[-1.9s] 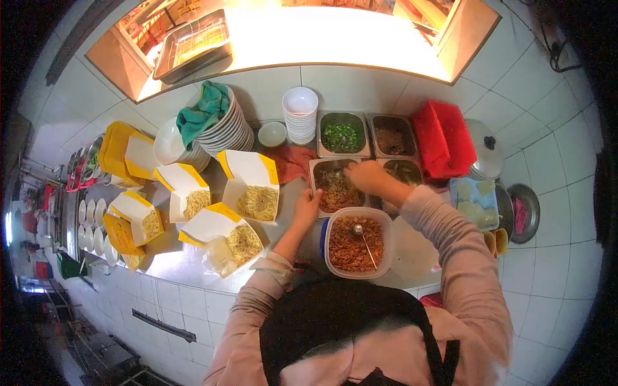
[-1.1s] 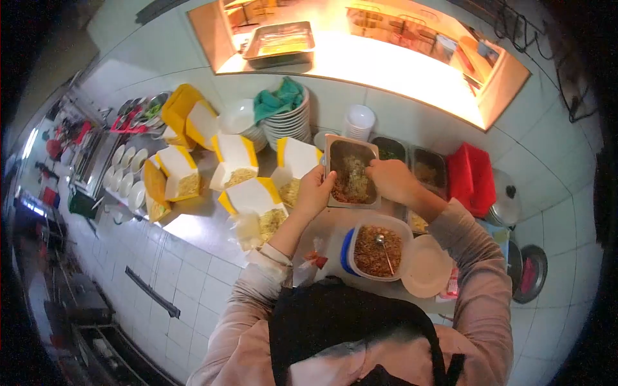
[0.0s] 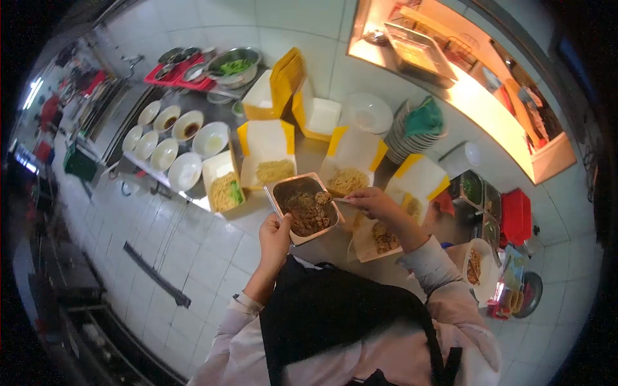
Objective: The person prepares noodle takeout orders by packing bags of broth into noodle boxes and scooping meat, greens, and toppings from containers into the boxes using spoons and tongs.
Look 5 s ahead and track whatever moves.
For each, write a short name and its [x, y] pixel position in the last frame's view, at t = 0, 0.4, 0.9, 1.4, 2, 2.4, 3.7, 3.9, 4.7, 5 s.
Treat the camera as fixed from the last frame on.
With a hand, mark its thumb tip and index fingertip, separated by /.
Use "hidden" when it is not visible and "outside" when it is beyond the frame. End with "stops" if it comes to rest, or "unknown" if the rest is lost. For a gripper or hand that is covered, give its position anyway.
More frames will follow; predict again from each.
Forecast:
steel pan of minced meat: [305, 207] [308, 200] [307, 201] [304, 202] [270, 221] [261, 218] [263, 214] [265, 226] [194, 242] [167, 229]
short metal spoon: [332, 199] [367, 168] [361, 176] [337, 171] [293, 232] [283, 215] [293, 163] [277, 205] [208, 246] [188, 234]
left hand: [288, 215]/[289, 224] [294, 205]/[297, 207] [292, 208]/[295, 209] [287, 210]/[290, 215] [259, 232]/[259, 238] [250, 230]/[253, 236] [253, 224]/[257, 231] [252, 238]/[254, 245] [185, 255]/[189, 259] [159, 239]/[162, 246]
right hand: [351, 201]/[345, 202] [381, 171]/[376, 167] [383, 182]/[373, 175] [356, 168]/[351, 166] [302, 228]/[300, 226] [298, 213]/[297, 211] [307, 171]/[305, 168] [296, 202]/[292, 198] [214, 244]/[216, 245] [195, 230]/[197, 230]

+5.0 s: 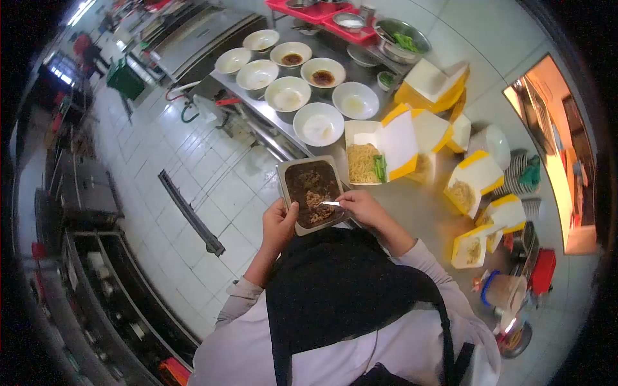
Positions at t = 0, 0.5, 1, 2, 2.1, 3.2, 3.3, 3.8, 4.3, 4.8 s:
steel pan of minced meat: [313, 193] [316, 169] [325, 164] [327, 173] [326, 174] [322, 174] [322, 173] [322, 169] [327, 176] [383, 217]
short metal spoon: [325, 203] [321, 187] [371, 170] [338, 173] [335, 185] [377, 165] [376, 164] [373, 165] [385, 166] [394, 225]
left hand: [296, 203]/[295, 211] [299, 180]/[294, 189] [309, 172]/[309, 180] [311, 181]/[311, 186] [313, 182]/[310, 189] [305, 180]/[306, 182] [306, 179]/[305, 184] [305, 175]/[307, 179] [309, 179]/[310, 184] [347, 201]/[350, 203]
right hand: [340, 202]/[337, 201] [332, 191]/[329, 190] [378, 178]/[375, 174] [355, 188]/[353, 184] [342, 196]/[343, 195] [384, 180]/[384, 172] [382, 180]/[381, 171] [382, 187]/[382, 176] [387, 184]/[388, 176] [392, 228]/[399, 217]

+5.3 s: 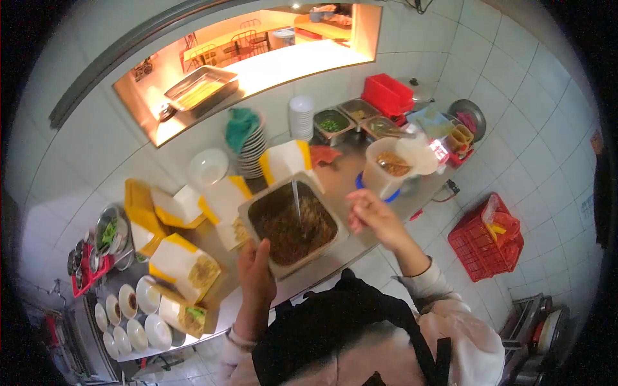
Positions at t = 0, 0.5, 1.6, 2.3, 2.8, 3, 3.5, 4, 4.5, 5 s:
steel pan of minced meat: [293, 224] [344, 134] [354, 144] stops
short metal spoon: [298, 210] [348, 131] [357, 141] stops
small metal scallion spoon: hidden hidden hidden [336, 115] [315, 153] [312, 151] [310, 157] [246, 179] [238, 183] [333, 119]
left hand: [268, 244]/[268, 238] [331, 140]/[332, 144] [331, 184]/[332, 188] [295, 222]/[301, 226] [273, 238]/[278, 244] [269, 244]/[274, 251] [262, 263]/[267, 270] [240, 286]/[245, 291] [225, 300]/[231, 305] [274, 258]/[268, 252]
right hand: [356, 206]/[349, 199] [419, 146]/[416, 146] [334, 130]/[333, 128] [343, 114]/[345, 118] [325, 153]/[328, 154] [324, 156]/[327, 154] [321, 161]/[324, 162] [265, 181]/[262, 178] [256, 186]/[251, 182] [340, 117]/[342, 117]

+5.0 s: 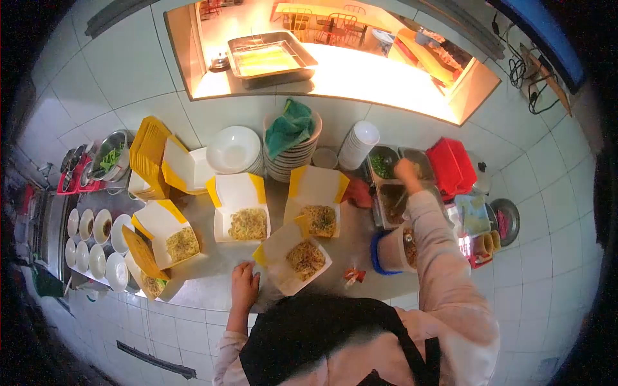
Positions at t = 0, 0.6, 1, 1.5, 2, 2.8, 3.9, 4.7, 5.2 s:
small metal scallion spoon: [389, 162] [387, 167] [396, 198] [339, 239] [279, 220] [187, 207] [320, 124] [378, 145] [395, 153]
left hand: [256, 276]/[253, 268] [259, 264]/[259, 259] [238, 255]/[237, 253] [219, 259]/[217, 256] [198, 273]/[197, 272] [165, 295]/[171, 295] [228, 328]/[228, 327] [285, 272]/[285, 272] [266, 368]/[264, 370]
right hand: [397, 165]/[398, 165] [390, 165]/[389, 169] [401, 193]/[398, 196] [351, 255]/[352, 249] [291, 239]/[291, 236] [204, 221]/[202, 217] [337, 143]/[328, 145] [381, 171]/[386, 167] [402, 155]/[400, 157]

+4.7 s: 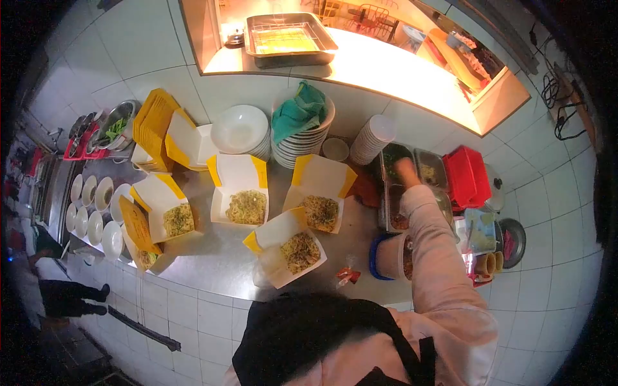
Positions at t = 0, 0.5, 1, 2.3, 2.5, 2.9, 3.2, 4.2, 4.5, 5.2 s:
small metal scallion spoon: [393, 143] [410, 153] [141, 208] [110, 231] [190, 177] [412, 164] [404, 168] hidden hidden hidden
left hand: [279, 261]/[279, 261] [247, 353]/[246, 354] [196, 343]/[199, 346] [194, 327]/[196, 330] [203, 294]/[204, 298] [246, 273]/[246, 277] [263, 279]/[263, 284] [384, 289]/[381, 278] [404, 273]/[399, 253] [398, 271]/[391, 252]
right hand: [393, 170]/[399, 167] [417, 157]/[415, 160] [156, 221]/[156, 220] [125, 240]/[123, 242] [212, 206]/[202, 204] [413, 171]/[410, 175] [412, 161]/[410, 164] [423, 257]/[423, 255] [428, 252]/[430, 249] [421, 263]/[421, 263]

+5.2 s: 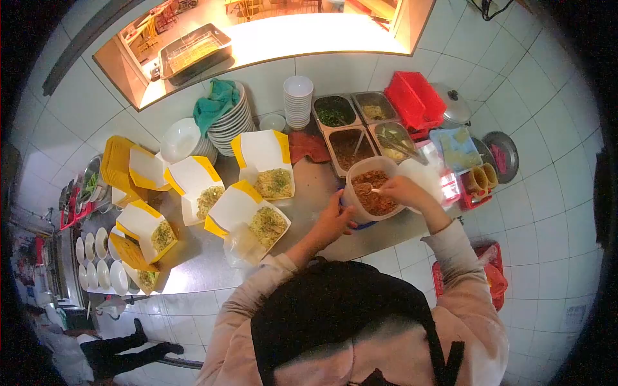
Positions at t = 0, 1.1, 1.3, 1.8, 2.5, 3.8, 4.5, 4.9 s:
long-handled metal spoon: [377, 191] [287, 149] [297, 153] [371, 180] [379, 184] [281, 215] [382, 179] [371, 187]
left hand: [353, 208]/[343, 192] [196, 280]/[203, 275] [198, 276]/[205, 271] [233, 264]/[243, 261] [227, 268]/[235, 264] [201, 278]/[208, 275] [202, 274]/[209, 272] [199, 270]/[206, 270]
right hand: [380, 194]/[384, 195] [295, 157]/[297, 157] [313, 162]/[309, 169] [374, 187]/[377, 187] [390, 186]/[388, 191] [298, 230]/[293, 220] [389, 185]/[391, 186] [377, 188]/[376, 193]

